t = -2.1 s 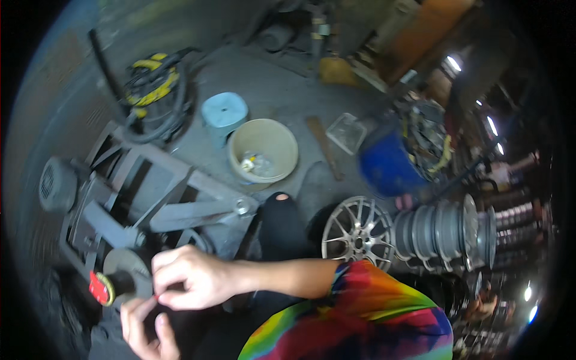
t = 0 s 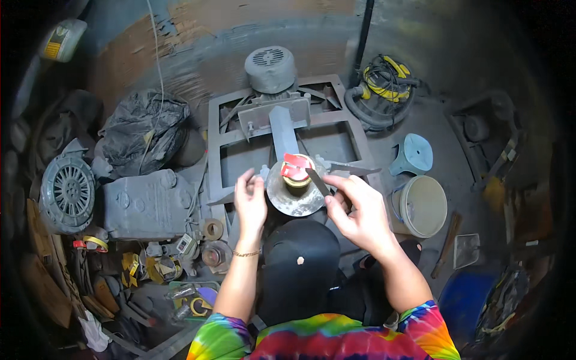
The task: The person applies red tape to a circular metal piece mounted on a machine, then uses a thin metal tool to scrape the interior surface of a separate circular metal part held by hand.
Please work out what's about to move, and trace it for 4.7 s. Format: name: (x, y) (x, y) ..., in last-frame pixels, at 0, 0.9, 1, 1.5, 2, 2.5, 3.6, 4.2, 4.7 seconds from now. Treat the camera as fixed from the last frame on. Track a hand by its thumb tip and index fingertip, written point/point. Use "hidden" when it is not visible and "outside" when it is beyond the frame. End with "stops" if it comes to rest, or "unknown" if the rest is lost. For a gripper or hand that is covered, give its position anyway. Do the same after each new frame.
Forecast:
thin metal blade: (319, 183) (301, 181) (300, 181) (300, 182) (288, 172) (289, 173) (282, 174) (312, 183) hidden
left hand: (258, 179)/(254, 172) (289, 178)/(288, 177) (289, 178)/(288, 177) (289, 177)/(286, 177) (290, 179)/(286, 179) (289, 180)/(286, 181) (293, 186)/(289, 186) (300, 204)/(297, 199) (245, 183)/(249, 183)
right hand: (331, 202)/(328, 179) (313, 196)/(308, 177) (313, 196)/(308, 178) (313, 197)/(308, 178) (306, 188)/(297, 170) (310, 186)/(300, 171) (310, 192)/(296, 173) (331, 207)/(317, 193) (437, 187)/(439, 188)

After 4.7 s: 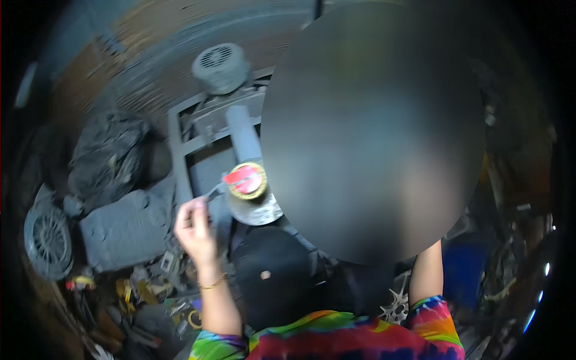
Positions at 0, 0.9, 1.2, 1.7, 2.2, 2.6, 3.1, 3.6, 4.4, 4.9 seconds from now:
thin metal blade: hidden hidden (315, 155) (245, 191) (238, 191) (227, 186) (225, 189) (241, 188) (270, 185) (355, 174)
small red tape strip: hidden hidden hidden hidden hidden hidden hidden (249, 197) (252, 232) (287, 234)
left hand: (198, 203)/(204, 202) (220, 180)/(229, 176) (223, 193)/(228, 193) (244, 204)/(240, 200) (247, 198)/(244, 198) (249, 198)/(245, 200) (251, 200)/(247, 201) (249, 201)/(246, 201) (248, 236)/(245, 235) (266, 226)/(266, 211)
right hand: (410, 167)/(412, 167) (417, 160)/(416, 158) (328, 175)/(321, 168) (263, 202)/(250, 181) (265, 210)/(247, 190) (256, 211)/(238, 189) (257, 207)/(239, 190) (272, 204)/(248, 190) (295, 215)/(267, 201) (356, 197)/(356, 194)

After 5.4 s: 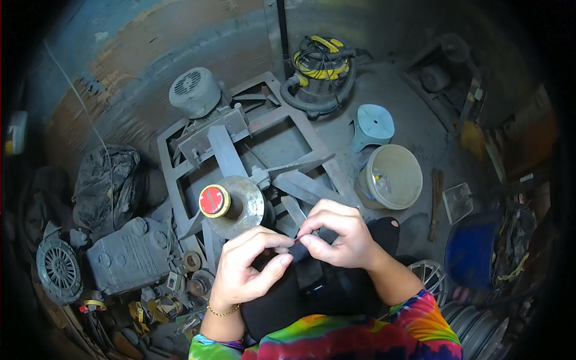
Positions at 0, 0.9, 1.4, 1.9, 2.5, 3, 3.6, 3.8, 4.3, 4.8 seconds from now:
thin metal blade: (294, 212) (409, 166) (415, 163) (377, 178) (239, 224) (197, 233) (221, 235) stops
round metal cap with red tape and yellow rim: (213, 201) (213, 201) (213, 201) (232, 185) (217, 200) stops
left hand: (287, 256)/(285, 243) (232, 247)/(236, 233) (172, 216)/(177, 213) (215, 185)/(225, 190) (195, 231)/(197, 219) (192, 226)/(196, 218) (216, 224)/(222, 221) stops
right hand: (304, 242)/(301, 233) (407, 170)/(408, 168) (409, 167)/(412, 167) (351, 209)/(345, 194) (254, 230)/(245, 227) (240, 226)/(236, 212) (239, 223)/(220, 214) (239, 222)/(221, 207) stops

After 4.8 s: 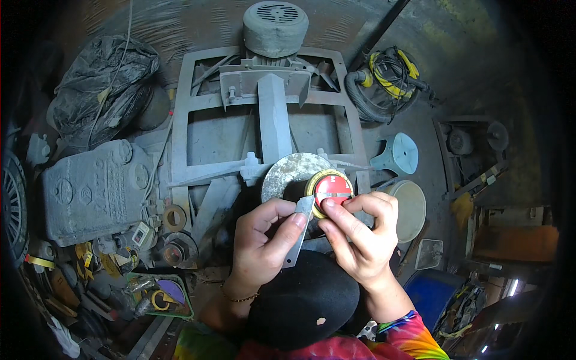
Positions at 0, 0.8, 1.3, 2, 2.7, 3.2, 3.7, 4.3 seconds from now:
thin metal blade: (297, 234) (298, 233) (307, 206) (286, 217) (276, 223) (226, 233) (246, 218) (298, 204)
red tape offcut: hidden hidden hidden hidden (344, 200) (418, 221) hidden hidden
left hand: (300, 214)/(303, 219) (299, 215)/(304, 219) (306, 216)/(306, 216) (285, 219)/(283, 226) (275, 225)/(273, 233) (219, 223)/(222, 232) (240, 192)/(240, 204) (294, 200)/(299, 210)
right hand: (325, 225)/(328, 202) (325, 225)/(328, 202) (326, 222)/(325, 198) (343, 213)/(333, 195) (367, 205)/(371, 198) (420, 219)/(421, 222) (418, 184)/(416, 182) (346, 196)/(334, 183)

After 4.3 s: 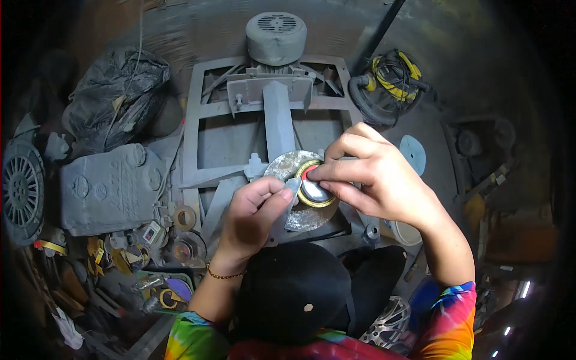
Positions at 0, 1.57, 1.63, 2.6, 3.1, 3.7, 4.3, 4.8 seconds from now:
thin metal blade: (291, 196) (283, 205) (283, 209) (290, 214) stops

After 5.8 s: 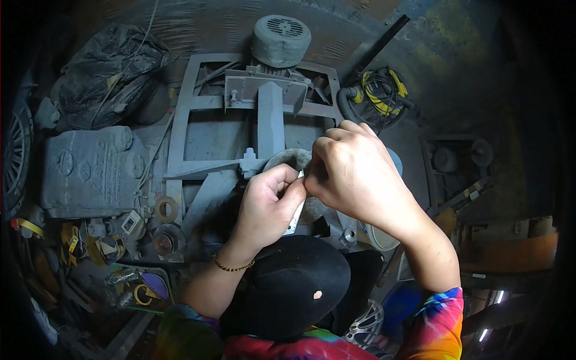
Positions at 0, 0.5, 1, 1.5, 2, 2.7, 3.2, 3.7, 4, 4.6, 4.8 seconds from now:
thin metal blade: (295, 211) (300, 201) (296, 211) (301, 201) (299, 200) (262, 190) (290, 198) stops
left hand: (304, 182)/(304, 190) (307, 180)/(306, 190) (305, 182)/(305, 190) (308, 180)/(307, 190) (305, 176)/(304, 188) (269, 162)/(272, 172) (295, 177)/(297, 187) (299, 178)/(301, 188) stops
right hand: (319, 176)/(328, 163) (337, 169)/(341, 160) (318, 175)/(332, 167) (322, 174)/(335, 161) (341, 166)/(341, 161) (330, 183)/(317, 171) (333, 181)/(330, 170) stops

